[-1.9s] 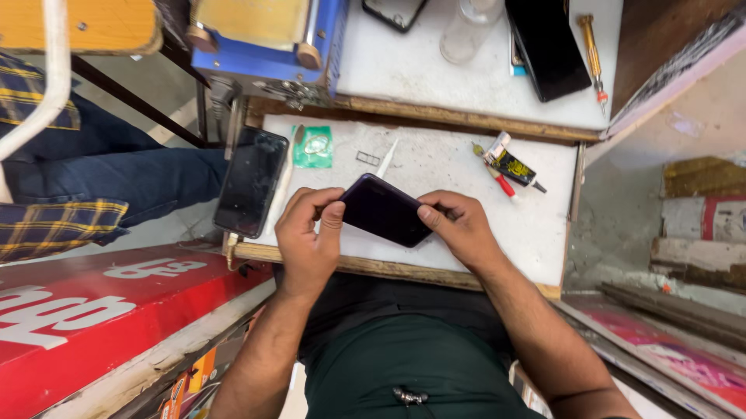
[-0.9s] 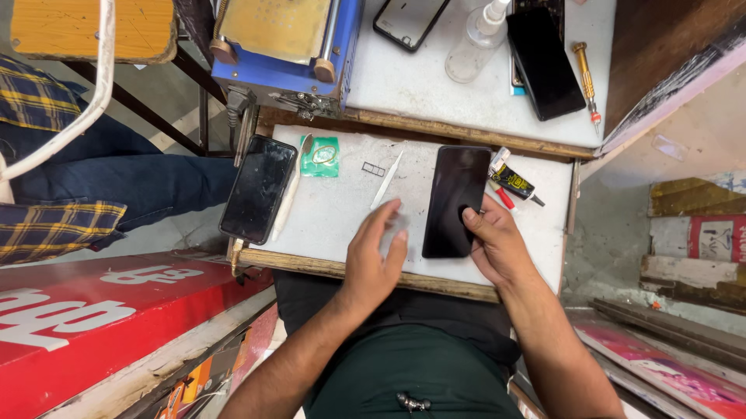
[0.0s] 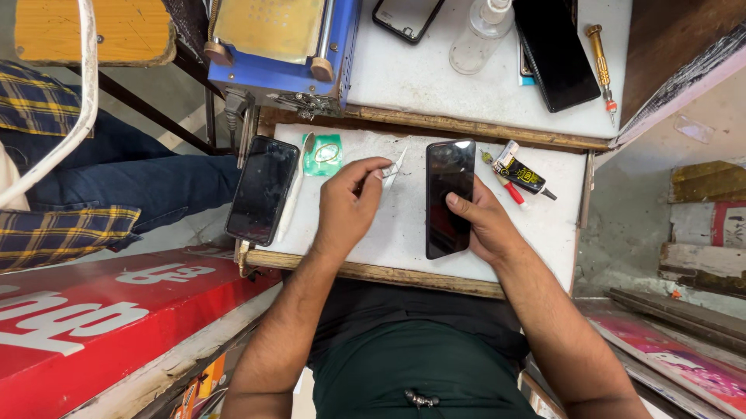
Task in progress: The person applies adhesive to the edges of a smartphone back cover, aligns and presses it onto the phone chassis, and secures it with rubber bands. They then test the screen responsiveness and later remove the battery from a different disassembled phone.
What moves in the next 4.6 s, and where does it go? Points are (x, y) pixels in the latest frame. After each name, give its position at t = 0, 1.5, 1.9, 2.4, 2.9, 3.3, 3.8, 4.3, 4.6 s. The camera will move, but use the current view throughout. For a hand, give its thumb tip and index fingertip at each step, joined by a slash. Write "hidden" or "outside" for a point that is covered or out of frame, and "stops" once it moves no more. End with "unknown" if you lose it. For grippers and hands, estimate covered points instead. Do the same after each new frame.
purple smartphone: (450, 199) (449, 212) (445, 215) (428, 203) (428, 215) (399, 219) (415, 182) (403, 236) (397, 233)
SIM card tray: (387, 171) (419, 186) hidden hidden hidden hidden hidden hidden hidden
yellow rubber band: (326, 152) (326, 152) (326, 152) (326, 152) (326, 152) (332, 152) (364, 171) (406, 195) (436, 213)
left hand: (379, 175)/(388, 163) (413, 187)/(417, 173) (422, 180)/(415, 156) (417, 209)/(411, 193) (418, 220)/(410, 212) (326, 155)/(329, 147) (356, 198)/(369, 182) (402, 224)/(412, 220) (403, 222)/(409, 214)
right hand: (449, 197)/(442, 171) (453, 206)/(434, 179) (446, 211)/(431, 181) (425, 212)/(422, 188) (433, 213)/(428, 201) (432, 208)/(428, 196) (464, 187)/(454, 182) (424, 210)/(412, 208) (469, 179)/(460, 190)

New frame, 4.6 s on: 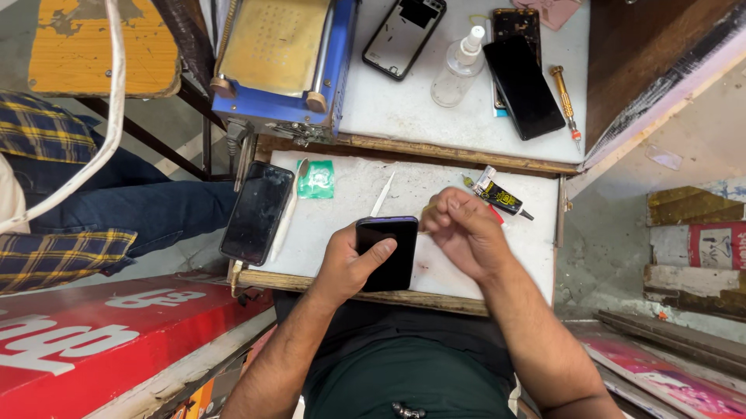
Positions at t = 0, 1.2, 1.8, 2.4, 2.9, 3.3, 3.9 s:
purple smartphone: (386, 254) (424, 206) (415, 201) (429, 198) (420, 190) (428, 185) (387, 185)
yellow rubber band: (421, 232) (449, 171) (419, 196) (409, 218) (421, 180) (426, 181) (386, 175)
left hand: (391, 243)/(397, 235) (300, 237)/(291, 244) (411, 234)/(392, 232) (425, 267)/(406, 249) (401, 250)/(382, 249) (393, 235)/(399, 220) (375, 222)/(378, 206)
right hand: (452, 201)/(444, 212) (465, 183)/(451, 177) (432, 198)/(435, 166) (430, 185)/(446, 162) (424, 203)/(442, 165) (429, 202)/(457, 172) (411, 230)/(405, 201)

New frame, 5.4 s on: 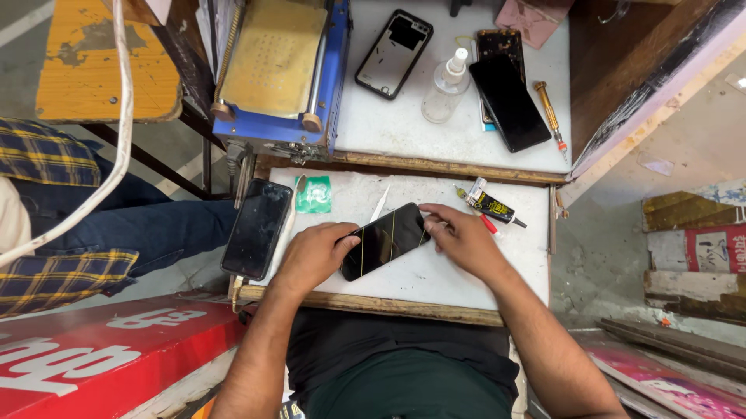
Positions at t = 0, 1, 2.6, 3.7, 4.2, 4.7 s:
purple smartphone: (384, 241) (375, 246) (375, 246) (386, 239) (383, 252) (396, 254)
yellow rubber band: (392, 235) (385, 242) (385, 242) (420, 237) (390, 246) (397, 252)
orange rubber band: hidden hidden outside (460, 236) (432, 238) (426, 230)
right hand: (427, 225)/(423, 205) (419, 224)/(419, 216) (420, 228)/(418, 214) (455, 249)/(451, 235) (428, 246)/(426, 241) (419, 249)/(419, 233)

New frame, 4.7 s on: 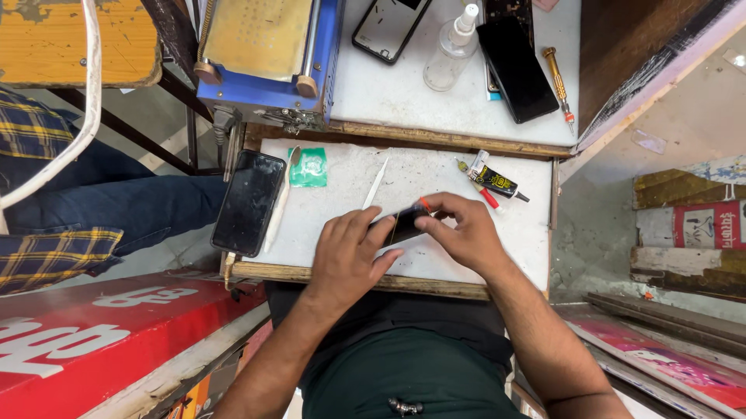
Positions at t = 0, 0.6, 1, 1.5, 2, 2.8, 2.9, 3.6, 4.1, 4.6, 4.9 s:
purple smartphone: (394, 229) (379, 215) (384, 237) (391, 257) (400, 246) (388, 222) (402, 225) (390, 209) (384, 210) (379, 225) (388, 253)
yellow rubber band: (395, 227) (368, 220) (376, 237) (391, 260) (394, 245) (407, 211) (403, 212) (378, 218) (372, 224) (377, 224) (387, 249)
orange rubber band: (424, 205) (429, 214) (416, 228) (420, 243) (421, 236) (419, 212) (412, 211) (426, 205) (432, 219) (450, 220) (431, 243)
left hand: (397, 254)/(387, 218) (394, 242)/(367, 183) (390, 267)/(387, 203) (393, 255)/(399, 240) (398, 259)/(388, 244) (388, 226)/(380, 200) (399, 233)/(394, 211) (393, 237)/(384, 190) (380, 246)/(376, 192) (379, 239)/(385, 208) (385, 256)/(394, 225)
right hand: (417, 224)/(417, 208) (426, 234)/(424, 198) (413, 263)/(407, 210) (411, 259)/(409, 232) (420, 264)/(415, 218) (439, 237)/(455, 233) (426, 239)/(440, 231) (436, 223)/(416, 213) (431, 238)/(425, 233) (451, 219)/(465, 210) (419, 252)/(433, 224)

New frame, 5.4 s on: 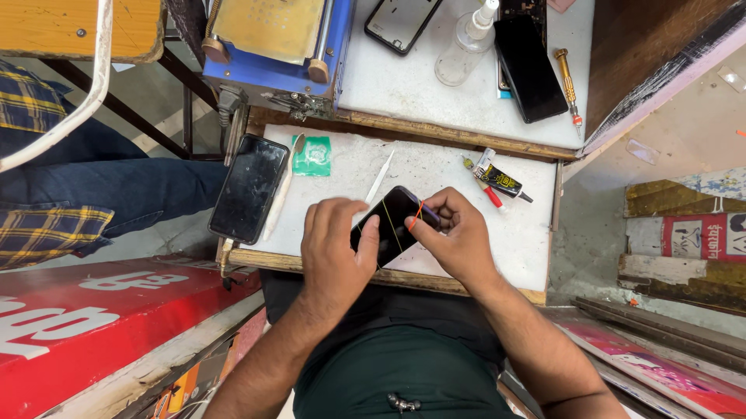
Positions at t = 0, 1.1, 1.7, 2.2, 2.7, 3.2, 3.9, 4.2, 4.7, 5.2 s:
purple smartphone: (393, 227) (401, 224) (436, 239) (393, 203) (424, 209) (417, 227) (406, 207) (402, 218) (404, 214) (405, 213)
yellow rubber band: (392, 225) (397, 229) (425, 256) (378, 202) (426, 203) (415, 218) (406, 202) (400, 214) (406, 228) (402, 214)
orange rubber band: (416, 216) (365, 224) (425, 217) (407, 204) (408, 230) (412, 252) (411, 237) (410, 229) (383, 220) (395, 221)
left hand: (383, 223)/(370, 206) (280, 233)/(267, 243) (362, 202)/(359, 191) (394, 223)/(400, 208) (385, 241)/(387, 223) (364, 241)/(364, 243) (422, 231)/(393, 225) (406, 231)/(393, 226) (364, 220)/(360, 215) (371, 232)/(355, 189)
right hand: (410, 221)/(420, 210) (437, 208)/(450, 201) (483, 211)/(485, 192) (433, 218)/(433, 183) (429, 215)/(426, 193) (430, 222)/(420, 204) (409, 214)/(421, 196) (413, 235)/(399, 184) (408, 218)/(414, 192) (408, 214)/(416, 191)

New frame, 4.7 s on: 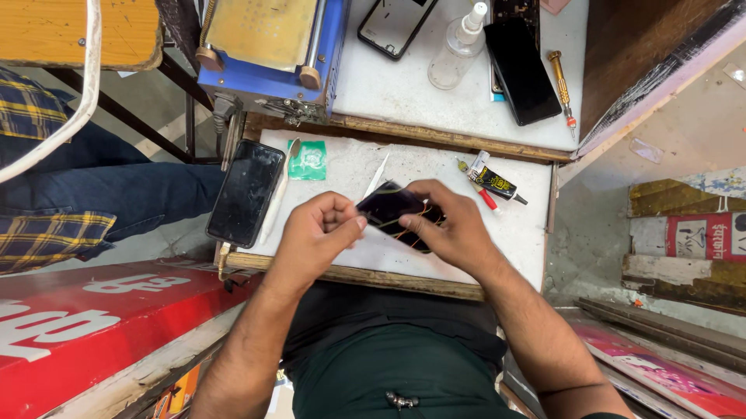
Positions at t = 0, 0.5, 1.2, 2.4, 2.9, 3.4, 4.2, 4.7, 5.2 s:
purple smartphone: (400, 216) (401, 215) (382, 234) (385, 210) (385, 209) (384, 208) (401, 213) (398, 213) (393, 203)
yellow rubber band: (402, 230) (398, 217) (380, 248) (385, 200) (384, 199) (384, 197) (400, 222) (398, 223) (391, 218)
orange rubber band: (379, 223) (391, 224) (385, 234) (385, 211) (385, 210) (384, 211) (400, 209) (398, 209) (391, 203)
left hand: (360, 224)/(356, 218) (366, 236)/(350, 192) (369, 211)/(400, 210) (362, 187)/(366, 168) (361, 190)/(370, 159) (364, 205)/(367, 186) (383, 203)/(381, 195) (380, 199)/(378, 190) (365, 209)/(363, 182)
right hand: (404, 221)/(409, 195) (403, 217)/(413, 194) (416, 200)/(409, 178) (413, 188)/(405, 163) (411, 183)/(403, 157) (407, 196)/(402, 159) (408, 194)/(403, 151) (404, 196)/(401, 155) (408, 189)/(407, 150)

